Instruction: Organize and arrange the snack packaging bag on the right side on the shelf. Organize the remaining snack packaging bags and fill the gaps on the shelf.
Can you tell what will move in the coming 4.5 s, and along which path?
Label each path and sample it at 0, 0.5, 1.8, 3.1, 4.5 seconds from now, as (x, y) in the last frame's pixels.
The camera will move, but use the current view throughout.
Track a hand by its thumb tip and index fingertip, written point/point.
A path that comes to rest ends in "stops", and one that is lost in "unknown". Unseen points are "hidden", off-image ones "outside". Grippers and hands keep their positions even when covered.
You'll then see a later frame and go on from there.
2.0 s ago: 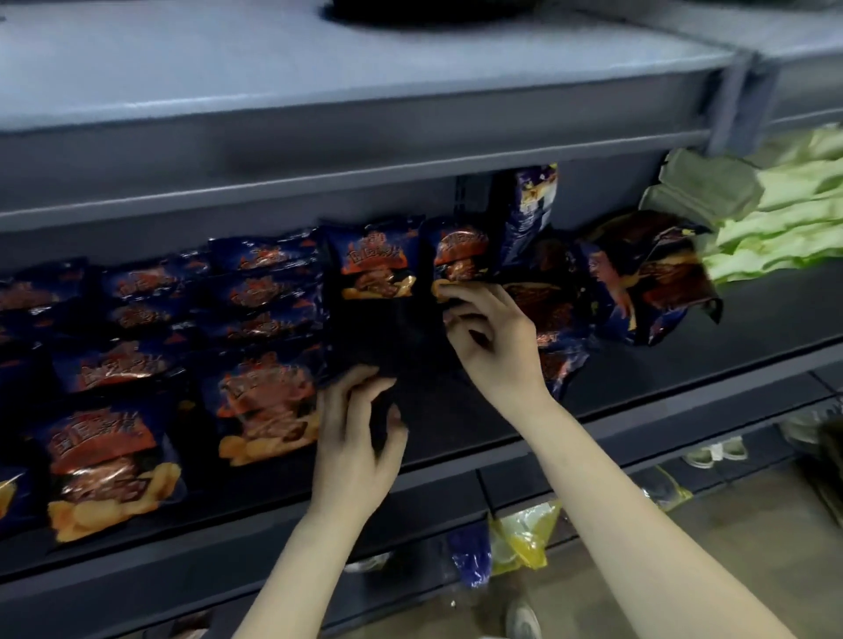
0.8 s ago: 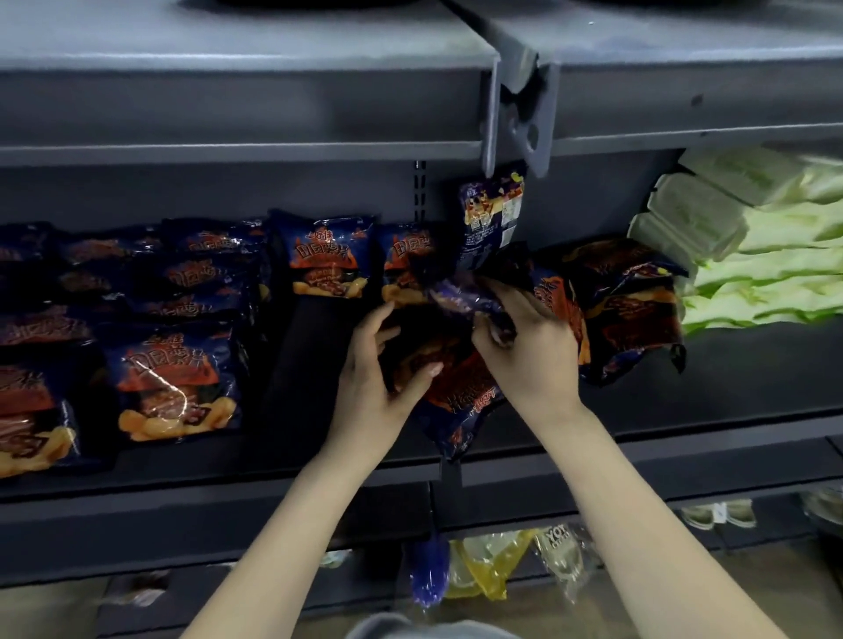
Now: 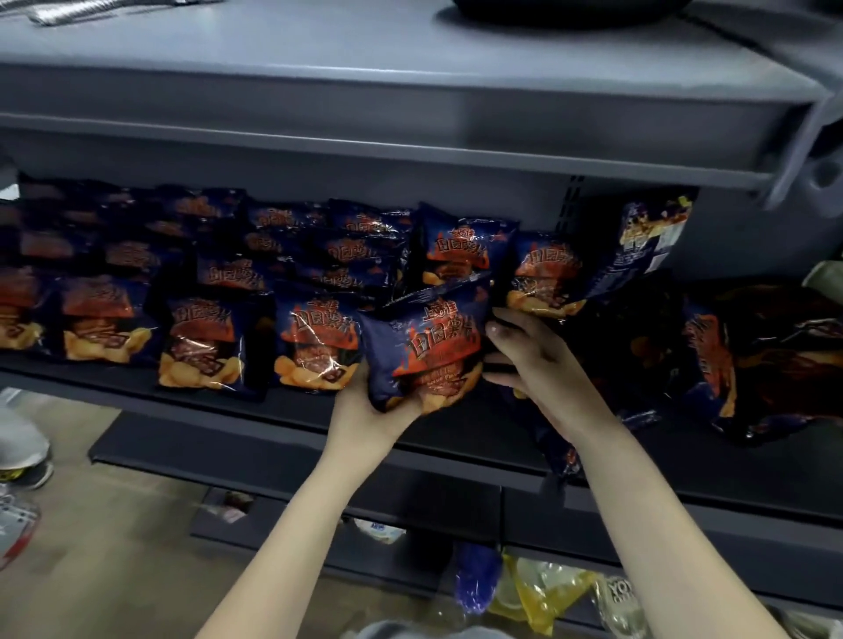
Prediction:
blue and orange chip bag: (428, 345) (428, 380) (455, 285) (447, 292) (454, 269)
left hand: (422, 391)/(408, 362) (410, 410)/(402, 379) (432, 415)/(437, 394) (427, 407)/(435, 391) (539, 354)/(536, 353)
right hand: (488, 323)/(482, 304) (446, 406)/(447, 367) (467, 301)/(495, 286) (472, 301)/(511, 287) (589, 469)/(589, 435)

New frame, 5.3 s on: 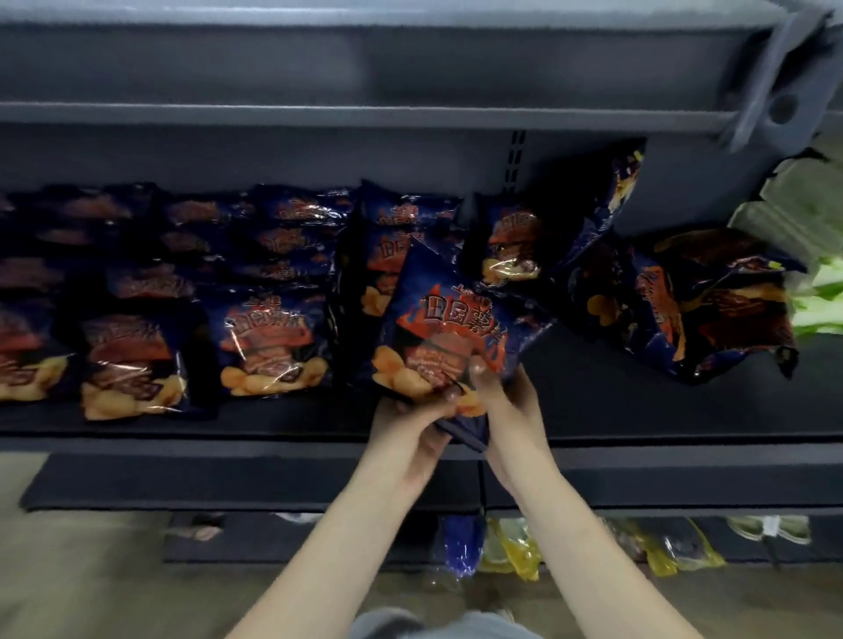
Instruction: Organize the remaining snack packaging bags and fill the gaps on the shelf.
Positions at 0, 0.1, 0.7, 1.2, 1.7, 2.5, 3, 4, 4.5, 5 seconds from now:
blue and orange chip bag: (452, 336) (439, 339) (406, 312) (396, 301) (399, 282) stops
blue and orange chip bag: (603, 208) (603, 208) (603, 208) (603, 208) (603, 208) (603, 208) (601, 191) (391, 347) (386, 332) (386, 350)
left hand: (462, 396)/(452, 366) (451, 399)/(445, 367) (417, 455)/(409, 411) (419, 470)/(405, 417) (416, 499)/(404, 428) (586, 264)/(551, 212) (587, 196)/(550, 181) (317, 333)/(341, 319) (372, 364)/(348, 314) (366, 331)/(363, 316)
right hand: (459, 365)/(464, 337) (450, 359)/(457, 336) (422, 316)/(442, 292) (419, 304)/(446, 272) (454, 313)/(493, 293) (699, 341)/(698, 332) (729, 341)/(722, 330) (407, 331)/(410, 303) (456, 295)/(419, 337) (414, 377)/(414, 323)

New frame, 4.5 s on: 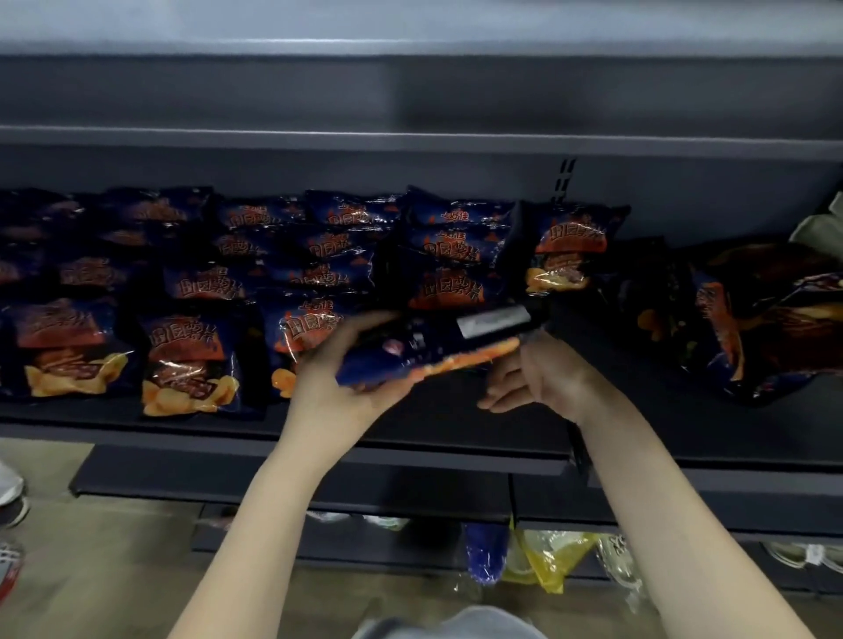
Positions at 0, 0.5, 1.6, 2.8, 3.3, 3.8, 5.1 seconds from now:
blue and orange chip bag: (441, 343) (440, 360) (438, 391) (438, 350) (437, 349) (439, 353) (450, 355)
blue and orange chip bag: (566, 248) (566, 248) (566, 248) (566, 248) (566, 248) (566, 248) (549, 253)
left hand: (431, 376)/(408, 325) (421, 341)/(418, 326) (430, 377)/(434, 323) (452, 451)/(454, 407) (454, 463)/(458, 418) (458, 445)/(456, 408) (513, 288)/(492, 278)
right hand: (507, 306)/(468, 347) (465, 388)/(465, 333) (445, 403)/(438, 355) (473, 381)/(496, 344) (485, 382)/(505, 347) (506, 380)/(512, 347) (568, 376)/(570, 328)

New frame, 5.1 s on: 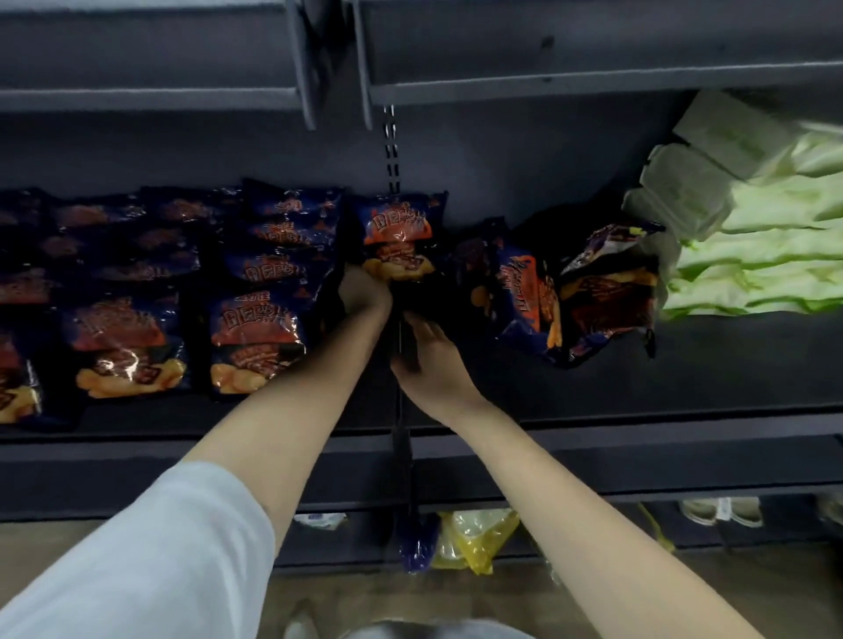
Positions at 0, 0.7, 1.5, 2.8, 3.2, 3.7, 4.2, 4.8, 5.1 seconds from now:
blue and orange chip bag: (398, 238) (408, 230) (389, 244) (386, 223) stops
blue and orange chip bag: (527, 298) (527, 298) (527, 298) (522, 307) (485, 289) (435, 308) (404, 281) stops
left hand: (367, 275)/(351, 267) (407, 304)/(395, 274) (407, 308)/(396, 289) (516, 282)/(496, 266) (462, 284)/(473, 262) (397, 303)/(408, 251) (416, 393)/(413, 352) (411, 395)/(408, 368) (410, 396)/(409, 367)
right hand: (394, 354)/(403, 308) (396, 271)/(447, 230) (376, 276)/(379, 211) (523, 233)/(522, 227) (523, 257)/(544, 230) (431, 332)/(437, 292) (417, 296)/(417, 276) (408, 292)/(416, 278) (410, 296)/(436, 271)

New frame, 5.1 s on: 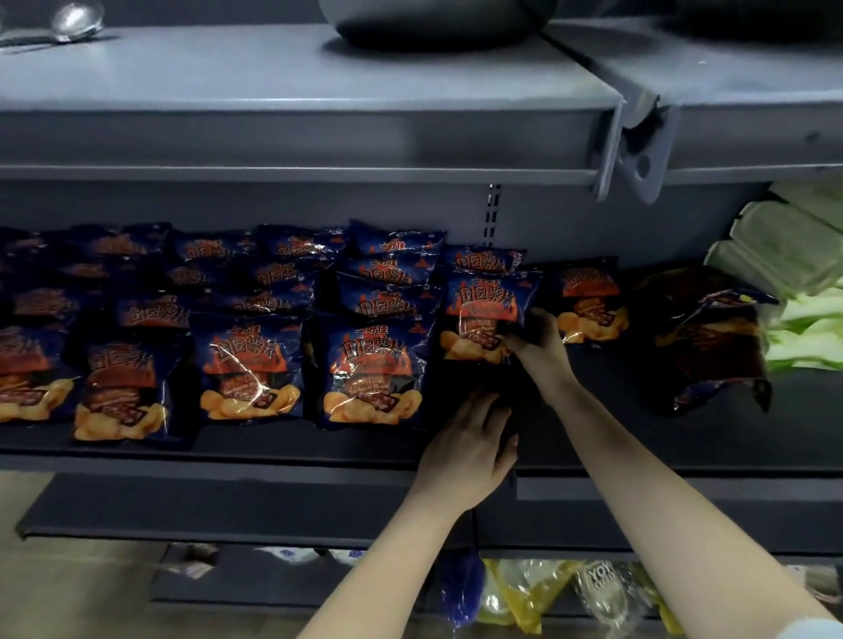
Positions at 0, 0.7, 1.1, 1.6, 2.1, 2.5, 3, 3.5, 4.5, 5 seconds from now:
blue and orange chip bag: (483, 316) (484, 320) (485, 318) (481, 317) (483, 314) (502, 300) stops
blue and orange chip bag: (589, 304) (589, 304) (589, 304) (589, 304) (589, 304) (589, 304) (599, 304) (609, 288) (507, 390) (499, 355)
left hand: (515, 434)/(505, 405) (511, 433)/(502, 408) (511, 433)/(504, 405) (510, 433)/(502, 402) (511, 432)/(502, 401) (507, 415)/(512, 384) (583, 334)/(536, 313) (589, 315)/(573, 301) (540, 333)/(566, 309) (498, 419)/(508, 356)
right hand: (500, 334)/(522, 310) (511, 319)/(524, 312) (514, 319)/(530, 306) (459, 356)/(457, 304) (459, 352)/(455, 302) (522, 327)/(536, 278) (628, 365)/(636, 328) (632, 365)/(627, 340) (516, 410)/(513, 373) (503, 364)/(516, 336)

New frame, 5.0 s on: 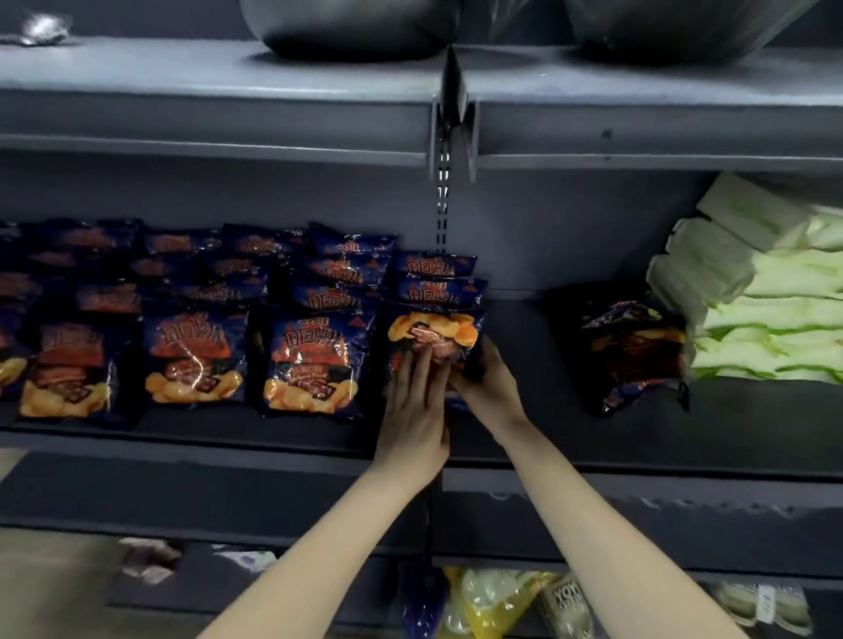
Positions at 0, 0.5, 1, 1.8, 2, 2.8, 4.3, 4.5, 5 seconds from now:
blue and orange chip bag: (637, 358) (637, 358) (637, 358) (639, 375) (648, 377) (592, 405) (532, 376) (498, 388) (427, 388)
left hand: (434, 413)/(443, 351) (442, 414)/(440, 357) (448, 413)/(441, 357) (629, 365)/(620, 362) (656, 375)/(639, 351) (582, 377)/(572, 374) (520, 397)/(512, 365) (486, 407)/(469, 371) (411, 414)/(378, 348)
right hand: (439, 359)/(455, 334) (454, 372)/(475, 326) (456, 369)/(476, 333) (672, 397)/(662, 370) (699, 392)/(700, 363) (616, 412)/(596, 379) (594, 378)/(562, 357) (518, 412)/(508, 369) (427, 405)/(461, 353)

